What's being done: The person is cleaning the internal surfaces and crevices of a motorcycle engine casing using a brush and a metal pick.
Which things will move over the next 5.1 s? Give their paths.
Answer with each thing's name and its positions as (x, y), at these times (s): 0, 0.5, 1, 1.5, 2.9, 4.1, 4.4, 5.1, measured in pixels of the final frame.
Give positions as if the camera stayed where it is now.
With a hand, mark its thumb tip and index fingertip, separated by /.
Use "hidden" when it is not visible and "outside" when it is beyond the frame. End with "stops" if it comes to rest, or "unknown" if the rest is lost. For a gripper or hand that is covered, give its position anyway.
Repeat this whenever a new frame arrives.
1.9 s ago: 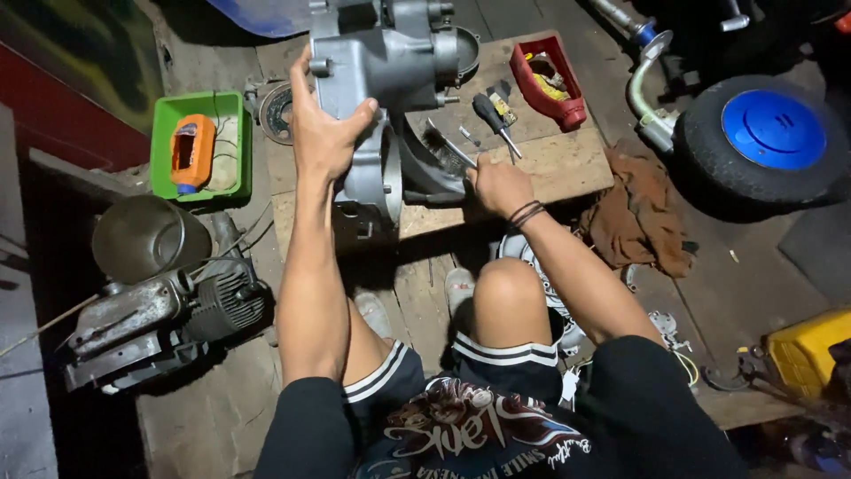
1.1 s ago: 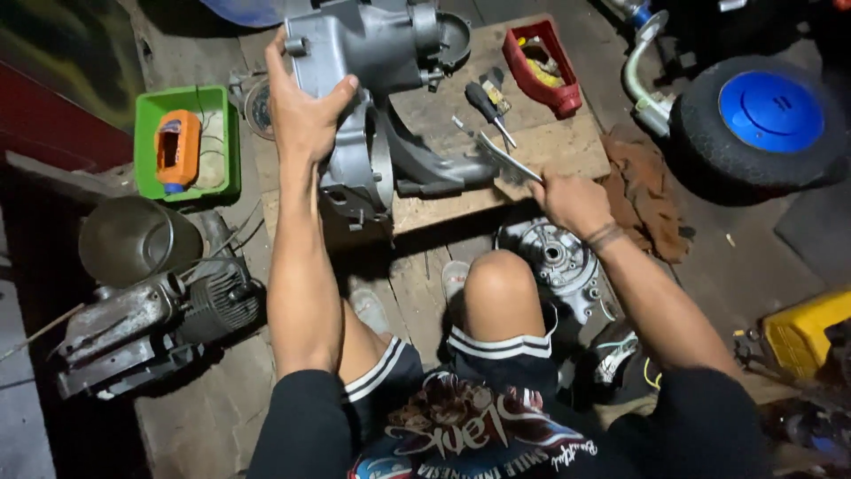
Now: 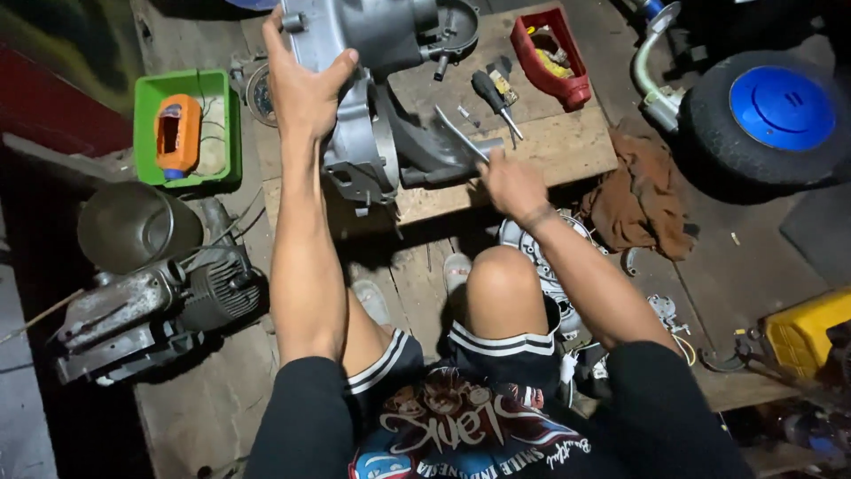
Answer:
wire brush with red handle: (463, 138) (473, 143) (482, 145) (492, 150) (480, 145) (494, 143) (476, 142) (472, 144)
right hand: (479, 163)/(496, 167) (487, 169)/(505, 172) (499, 169)/(515, 179) (506, 171)/(526, 190) (496, 172)/(517, 178) (516, 166)/(536, 178) (496, 163)/(504, 168) (492, 163)/(502, 164)

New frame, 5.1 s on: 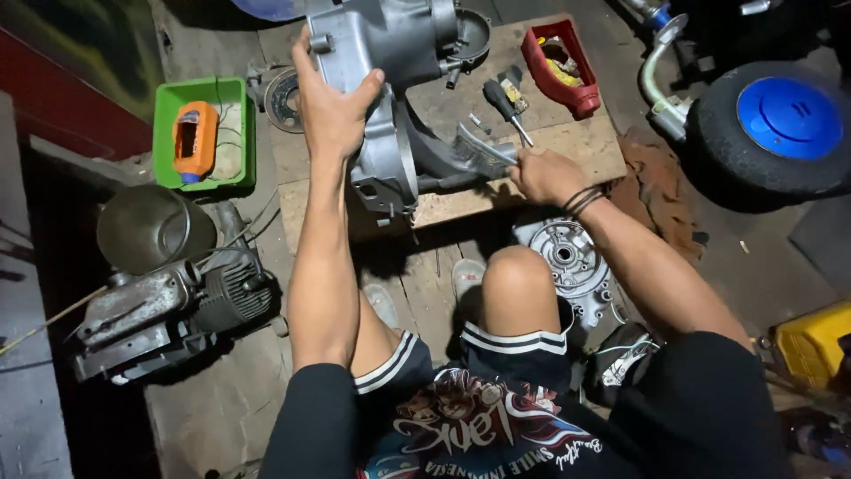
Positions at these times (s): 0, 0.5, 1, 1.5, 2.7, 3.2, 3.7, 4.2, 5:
silver metal engine casing: (390, 94) (394, 93) (391, 96) (387, 90) (391, 93) (383, 81) (362, 102) (341, 140) (350, 174)
wire brush with red handle: (488, 149) (473, 150) (487, 150) (532, 173) (490, 150) (461, 145) (511, 198) (530, 141) (468, 114)
left hand: (378, 74)/(310, 30) (382, 72)/(311, 29) (379, 75)/(311, 34) (372, 66)/(306, 26) (376, 70)/(311, 31) (366, 52)/(305, 18) (327, 51)/(270, 49) (300, 137)/(250, 159) (283, 183)/(274, 198)
right hand: (508, 167)/(518, 169) (498, 164)/(506, 164) (503, 169)/(510, 172) (562, 205)/(570, 206) (513, 181)/(521, 184) (478, 176)/(491, 179) (527, 223)/(537, 219) (508, 185)/(516, 192) (467, 168)/(477, 168)

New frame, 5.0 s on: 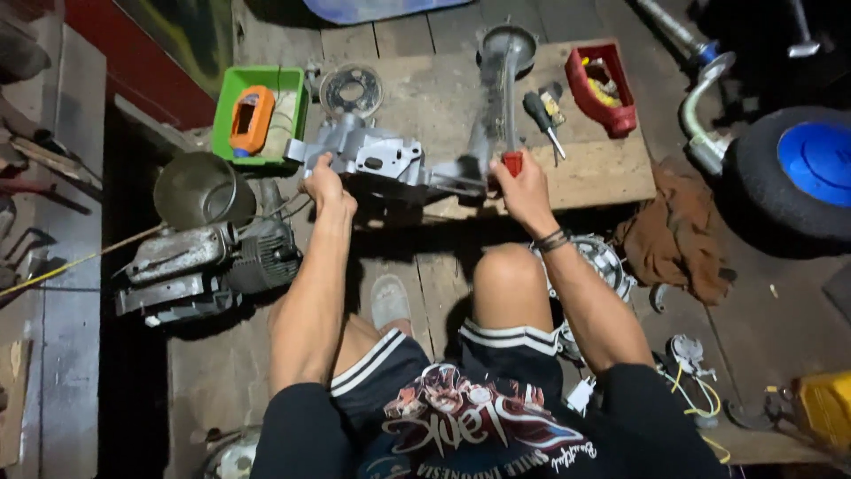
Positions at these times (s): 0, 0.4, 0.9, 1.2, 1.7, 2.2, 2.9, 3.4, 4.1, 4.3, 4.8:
silver metal engine casing: (388, 160) (388, 160) (403, 166) stops
wire brush with red handle: (505, 113) (500, 111) (493, 114) (549, 145) (502, 167) (506, 175) (494, 126) (486, 146) (474, 125) (498, 175) (497, 167)
left hand: (327, 157)/(316, 173) (335, 144)/(317, 168) (416, 139)/(404, 107) (418, 158)/(394, 136) (417, 171)/(394, 149) (418, 173)/(395, 152) (419, 173)/(396, 151) (419, 173)/(397, 154) (417, 172)/(396, 149) stops
right hand: (498, 164)/(507, 166) (498, 161)/(505, 162) (501, 162)/(507, 163) (562, 191)/(571, 188) (524, 195)/(527, 194) (531, 201)/(542, 199) (514, 154)/(524, 157) (505, 173)/(516, 178) (494, 154)/(506, 156) (520, 202)/(531, 204) (519, 193)/(531, 199)

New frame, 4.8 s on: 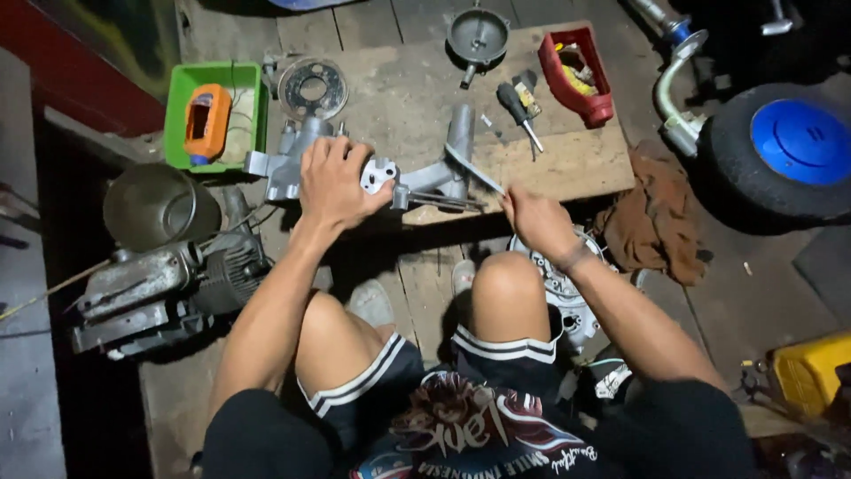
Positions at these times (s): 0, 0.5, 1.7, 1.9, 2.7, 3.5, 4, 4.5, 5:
wire brush with red handle: (476, 172) (480, 164) (477, 180) (449, 130) (464, 159) (467, 148) (477, 172) (475, 182) (478, 172)
right hand: (500, 200)/(513, 203) (504, 193)/(516, 196) (504, 210)/(515, 208) (470, 161)/(482, 162) (488, 190)/(499, 191) (491, 178)/(503, 178) (504, 202)/(514, 201) (502, 212)/(513, 209) (504, 200)/(513, 205)

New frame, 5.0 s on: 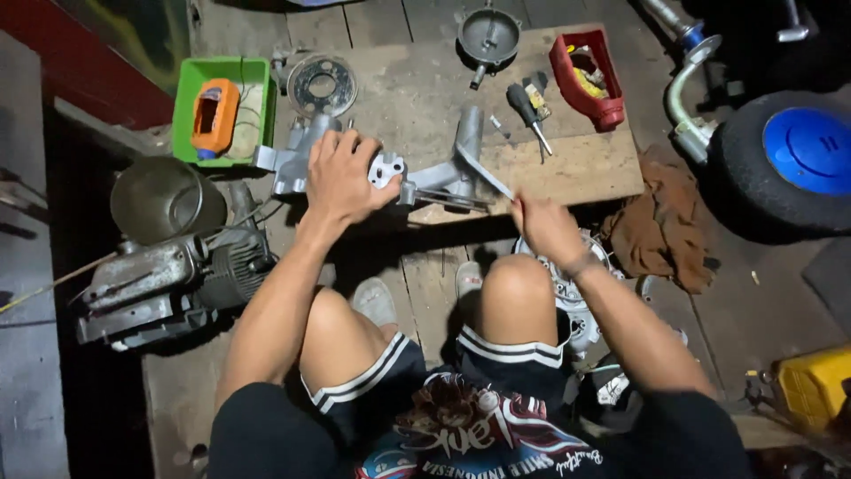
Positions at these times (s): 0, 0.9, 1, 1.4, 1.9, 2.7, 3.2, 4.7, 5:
silver metal engine casing: (386, 173) (385, 175) (386, 174) (385, 174) (385, 169) (382, 164) (379, 163) stops
wire brush with red handle: (487, 174) (464, 126) (468, 136) (474, 125) (472, 124) (484, 178) (469, 160) (450, 149) (477, 176)
left hand: (400, 179)/(374, 153) (399, 181)/(373, 156) (398, 180)/(373, 154) (398, 180)/(373, 156) (398, 176)/(373, 152) (398, 171)/(371, 146) (397, 163)/(370, 137) stops
right hand: (513, 204)/(521, 209) (486, 155)/(499, 155) (492, 166)/(501, 170) (495, 155)/(509, 154) (491, 156)/(503, 157) (501, 211)/(512, 211) (491, 196)/(501, 196) (475, 180)/(486, 175) (508, 205)/(515, 200)

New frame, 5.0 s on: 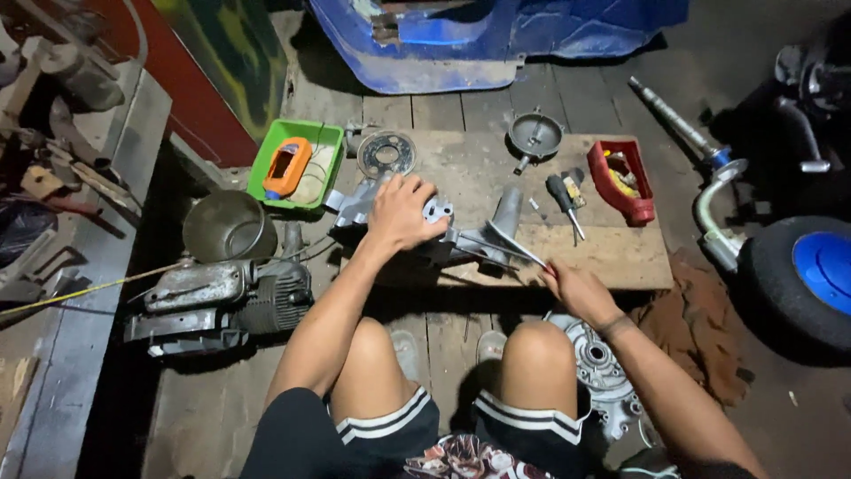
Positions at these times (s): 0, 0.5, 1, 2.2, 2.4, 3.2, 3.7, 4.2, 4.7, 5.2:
wire brush with red handle: (517, 246) (520, 250) (512, 245) (502, 233) (503, 231) (505, 229) (505, 229) (510, 247) (490, 224) (496, 235)
left hand: (449, 221)/(431, 198) (450, 224)/(432, 200) (449, 228)/(431, 203) (449, 230)/(432, 202) (448, 231)/(432, 202) (448, 227)/(432, 201) (448, 227)/(432, 199) (456, 244)/(438, 202) (453, 261)/(443, 208) (454, 262)/(442, 207)
right hand: (543, 276)/(550, 273) (542, 282)/(548, 279) (536, 275)/(544, 273) (519, 265)/(528, 266) (519, 266)/(528, 269) (520, 264)/(529, 268) (519, 264)/(529, 268) (531, 282)/(543, 288) (510, 255)/(518, 254) (519, 267)/(526, 264)

